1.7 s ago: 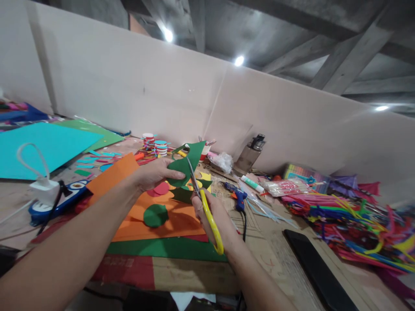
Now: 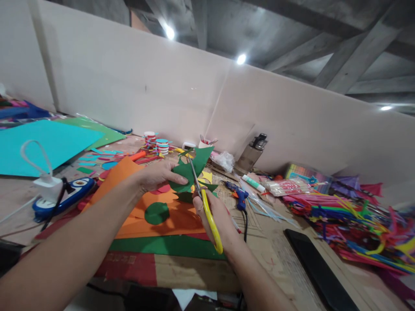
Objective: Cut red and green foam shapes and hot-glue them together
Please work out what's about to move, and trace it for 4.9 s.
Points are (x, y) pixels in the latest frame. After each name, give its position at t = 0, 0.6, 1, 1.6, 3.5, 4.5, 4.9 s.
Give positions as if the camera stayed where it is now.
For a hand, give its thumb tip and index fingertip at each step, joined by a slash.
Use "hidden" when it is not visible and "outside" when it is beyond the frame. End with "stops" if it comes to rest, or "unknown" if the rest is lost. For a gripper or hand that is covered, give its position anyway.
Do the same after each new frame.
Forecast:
yellow-handled scissors: (203, 198) (202, 198) (202, 198) (201, 200) (208, 196) (231, 189) (214, 193)
green foam circle: (182, 176) (181, 179) (181, 179) (178, 182) (188, 173) (202, 191) (189, 173)
green foam offcut: (202, 157) (203, 160) (202, 160) (201, 163) (192, 195) stops
left hand: (188, 183)/(192, 179) (188, 186)/(190, 182) (188, 186)/(192, 180) (183, 189)/(190, 182) (198, 170)/(194, 168) (211, 191)/(209, 192) (198, 170)/(196, 169)
right hand: (192, 197)/(193, 202) (191, 200)/(193, 202) (191, 199)/(193, 204) (190, 206)/(199, 210) (197, 194)/(197, 199) (211, 188)/(222, 181) (203, 191)/(203, 188)

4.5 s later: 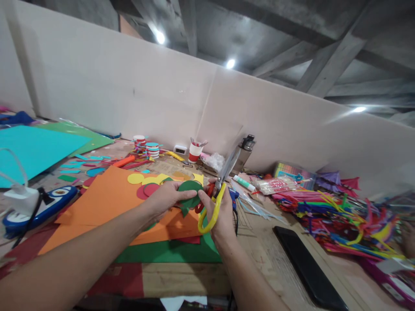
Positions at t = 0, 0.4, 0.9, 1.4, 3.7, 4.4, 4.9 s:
yellow-handled scissors: (219, 190) (202, 195) (196, 197) stops
green foam circle: (190, 194) (176, 176) stops
left hand: (198, 193)/(198, 194) (186, 173)/(184, 172) (184, 171)/(183, 169) (184, 171)/(183, 169) (186, 172)/(184, 170) stops
right hand: (199, 190)/(210, 183) (192, 193)/(192, 191) (187, 197)/(185, 198) (186, 198)/(186, 199) (183, 200)/(187, 202) unknown

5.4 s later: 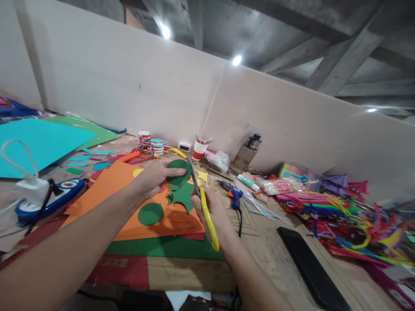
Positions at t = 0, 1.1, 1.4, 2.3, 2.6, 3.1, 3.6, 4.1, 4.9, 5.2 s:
yellow-handled scissors: hidden (200, 196) (199, 196) (199, 195) (201, 195) (200, 194) (201, 198) (195, 201) (196, 214) (196, 214)
green foam circle: (179, 171) (178, 172) (175, 172) (177, 171) (181, 173) (182, 172) (159, 155) (154, 160) (155, 162) (157, 165)
left hand: (190, 171)/(189, 169) (188, 174)/(189, 171) (186, 174)/(187, 171) (186, 172)/(186, 169) (190, 169)/(185, 167) (189, 168)/(187, 167) (170, 154)/(166, 150) (161, 157)/(159, 156) (162, 160)/(160, 156) (166, 164)/(163, 159)

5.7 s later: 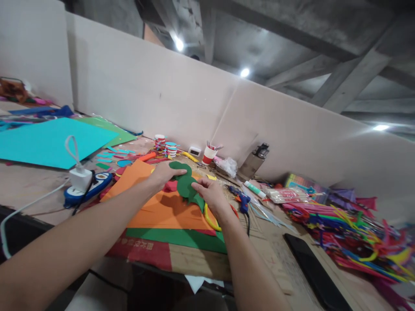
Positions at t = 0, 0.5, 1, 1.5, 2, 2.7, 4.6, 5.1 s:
green foam circle: (180, 170) (185, 175) (182, 193) (182, 210) stops
green foam circle: (187, 187) (194, 182) (202, 180) (197, 179) (194, 179) (186, 173) (193, 170) (196, 175)
blue hot glue gun: (242, 198) (242, 198) (242, 198) (242, 198) (242, 198) (242, 198) (246, 177) (226, 181)
left hand: (189, 171)/(184, 167) (196, 170)/(196, 172) (196, 183)/(191, 191) (196, 167)/(200, 184) (197, 172)/(200, 174) (185, 169)/(188, 169) (193, 168)/(192, 165) (196, 175)/(197, 172)
right hand: (192, 184)/(196, 190) (199, 181)/(204, 183) (207, 178)/(206, 177) (202, 181)/(200, 183) (200, 180)/(203, 176) (199, 195)/(202, 196) (233, 179)/(233, 177) (217, 184)/(216, 184)

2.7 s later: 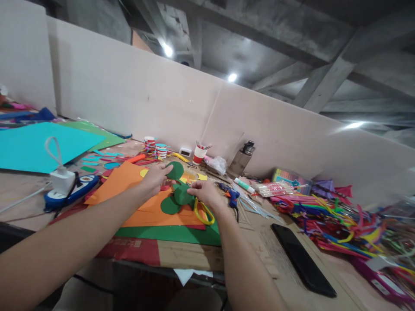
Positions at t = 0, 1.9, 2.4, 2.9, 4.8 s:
green foam circle: (174, 170) (181, 167) (184, 172) (186, 172) (190, 172)
blue hot glue gun: (231, 194) (231, 171) (213, 175) (208, 176) (213, 175)
left hand: (174, 167)/(176, 167) (182, 166)/(180, 163) (185, 172)/(185, 169) (188, 175)/(189, 169) (190, 176)/(194, 170)
right hand: (188, 191)/(191, 192) (220, 173)/(220, 172) (205, 179)/(204, 179) (200, 182)/(200, 184) (205, 180)/(205, 185)

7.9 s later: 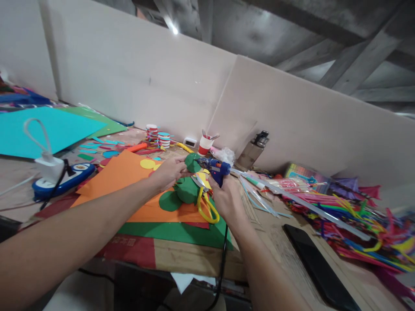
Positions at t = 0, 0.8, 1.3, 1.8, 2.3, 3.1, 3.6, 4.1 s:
green foam circle: (193, 162) (192, 161) (192, 161) (192, 160) (191, 158) (189, 154) stops
left hand: (192, 168)/(200, 161) (192, 168)/(197, 162) (191, 166)/(197, 159) (194, 166)/(198, 159) (190, 164)/(195, 157) (188, 161)/(187, 156) (187, 161)/(188, 155) (189, 163)/(191, 157)

